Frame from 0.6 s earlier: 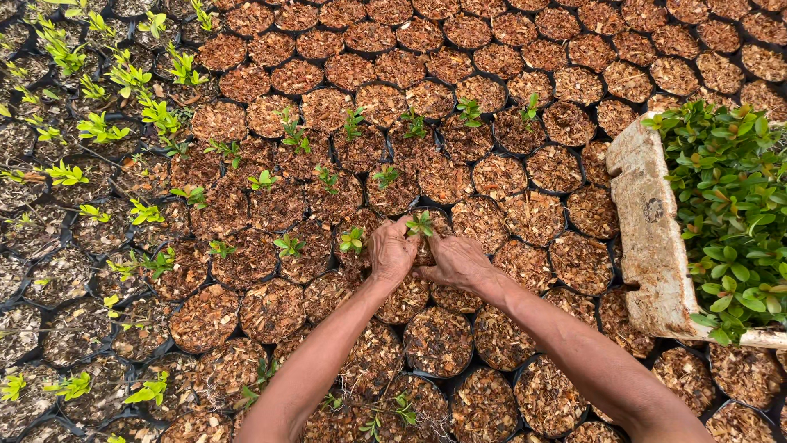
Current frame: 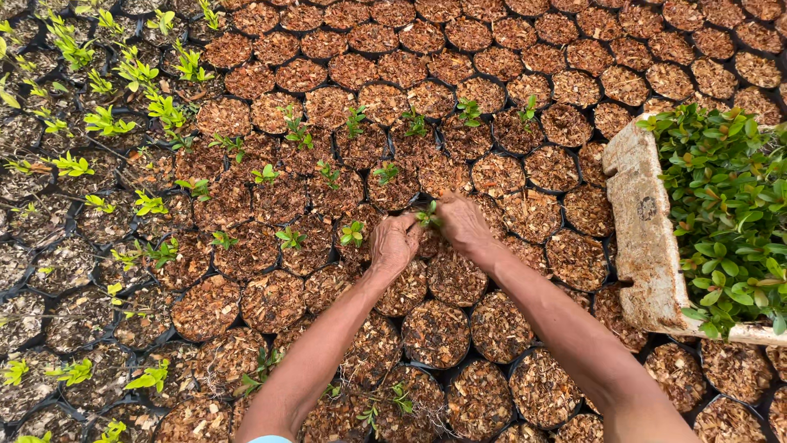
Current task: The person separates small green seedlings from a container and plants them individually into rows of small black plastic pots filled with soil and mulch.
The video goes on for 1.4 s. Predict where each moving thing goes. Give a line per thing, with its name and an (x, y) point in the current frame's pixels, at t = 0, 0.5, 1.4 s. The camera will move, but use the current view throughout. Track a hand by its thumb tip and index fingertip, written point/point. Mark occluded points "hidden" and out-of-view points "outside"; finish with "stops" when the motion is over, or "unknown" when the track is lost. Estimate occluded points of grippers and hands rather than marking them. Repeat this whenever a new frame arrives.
small green seedling: (332, 391) (332, 391) (310, 364)
left hand: (419, 227)/(422, 226) (374, 253)/(386, 252) (316, 418)/(318, 388)
right hand: (439, 217)/(439, 215) (443, 235)/(434, 189) (416, 340)/(404, 327)

